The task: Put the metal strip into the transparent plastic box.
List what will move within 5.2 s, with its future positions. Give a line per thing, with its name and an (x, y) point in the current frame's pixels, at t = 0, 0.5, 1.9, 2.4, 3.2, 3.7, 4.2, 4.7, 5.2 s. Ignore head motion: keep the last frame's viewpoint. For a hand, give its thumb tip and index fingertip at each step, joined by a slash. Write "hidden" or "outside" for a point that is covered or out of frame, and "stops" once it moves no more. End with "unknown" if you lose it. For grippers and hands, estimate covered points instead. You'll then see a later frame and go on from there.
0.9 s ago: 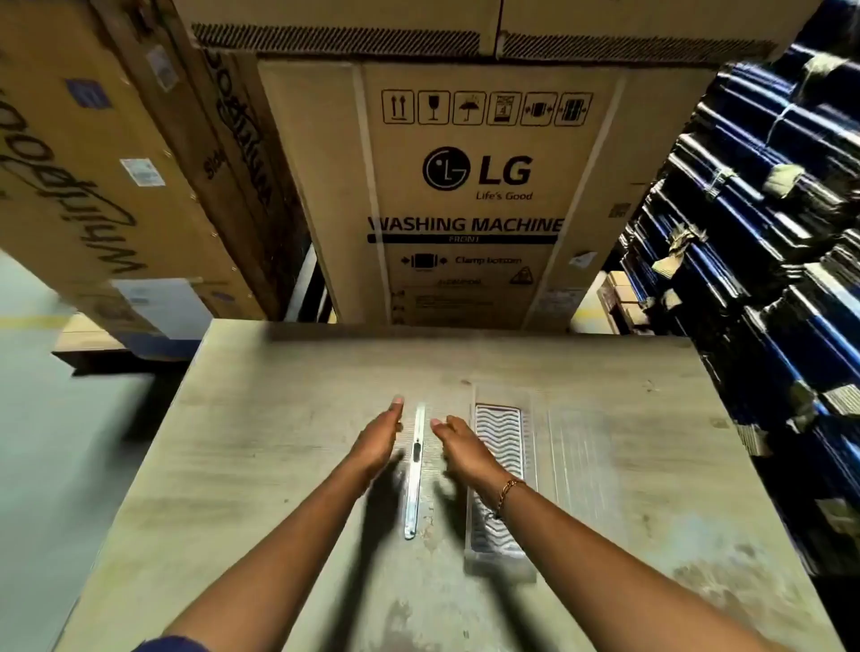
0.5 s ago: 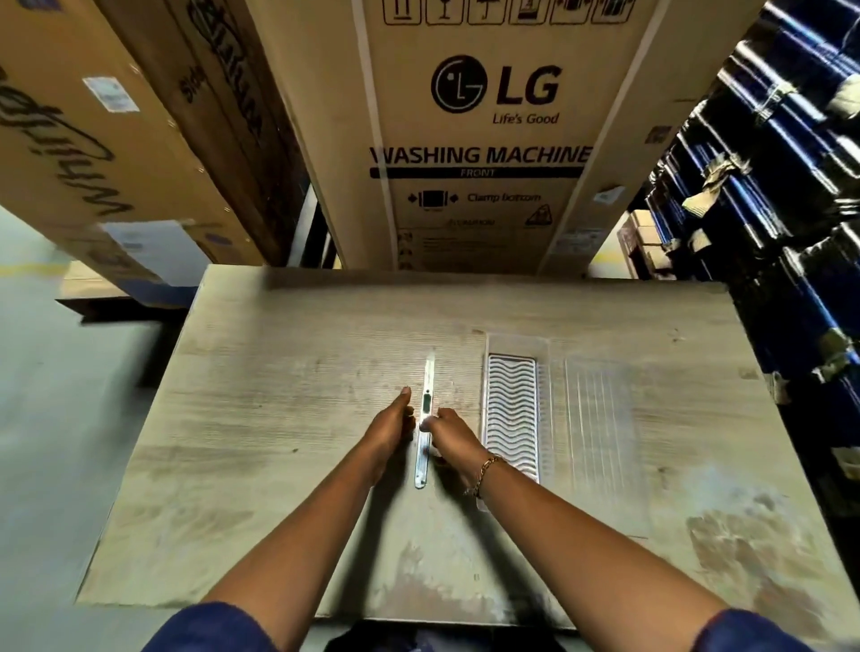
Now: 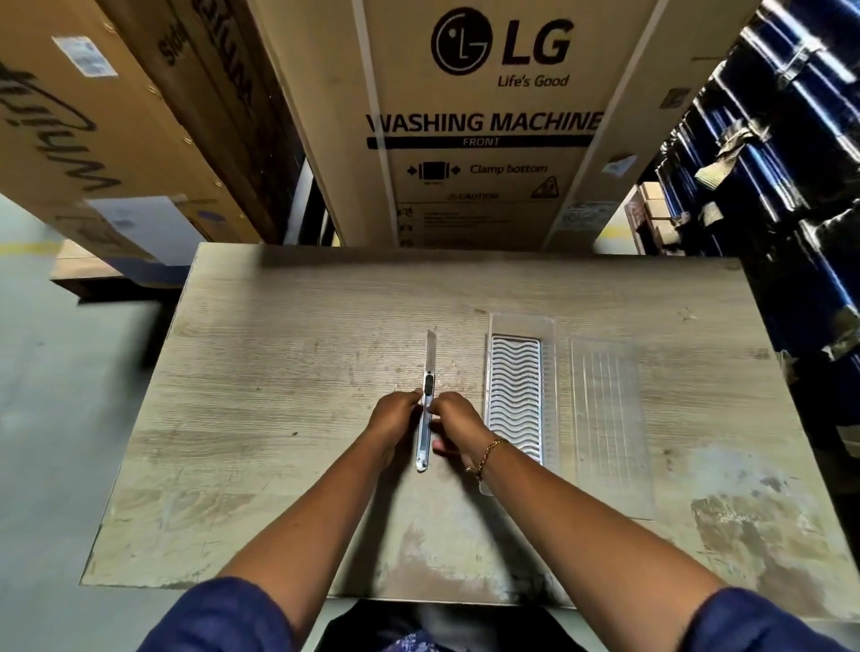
silver metal strip (utility knife): (426, 402) (429, 398) (461, 351) (467, 352) (519, 386) (525, 397) (520, 403) stops
left hand: (423, 396)/(427, 410) (413, 414)/(425, 400) (455, 353)/(466, 343) (459, 347)/(469, 336) (510, 378)/(518, 367) (524, 366)/(529, 380) (523, 350)/(543, 384) (521, 354)/(544, 390) (522, 352)/(532, 379)
right hand: (429, 410)/(425, 408) (435, 402)/(427, 397) (462, 343)/(460, 337) (469, 371)/(469, 359) (541, 381)/(521, 369) (542, 383)/(526, 384) (527, 382)/(512, 392) (514, 379)/(517, 387) (522, 380)/(518, 379)

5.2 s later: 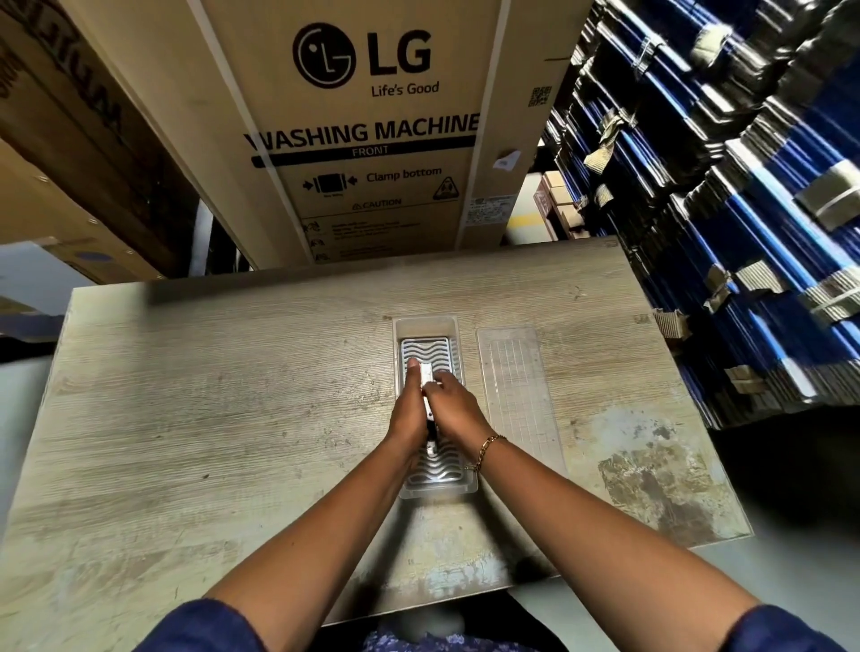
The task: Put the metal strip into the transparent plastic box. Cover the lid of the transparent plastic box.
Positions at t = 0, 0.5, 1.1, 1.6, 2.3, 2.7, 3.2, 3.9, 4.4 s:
transparent plastic lid: (519, 399) (519, 399) (529, 408) (503, 373) (431, 398) stops
left hand: (416, 355)/(440, 377) (495, 348)/(518, 368) (503, 340)/(508, 371) (472, 348)/(472, 354) (393, 394)/(392, 381) (393, 393)/(394, 380) (416, 407)/(385, 378) (419, 422)/(393, 384) (416, 418)/(391, 378)
right hand: (423, 381)/(425, 380) (540, 383)/(533, 384) (559, 396)/(559, 410) (542, 367)/(529, 361) (470, 404)/(464, 390) (470, 400)/(464, 384) (446, 409)/(469, 369) (441, 426)/(465, 383) (440, 420)/(466, 374)

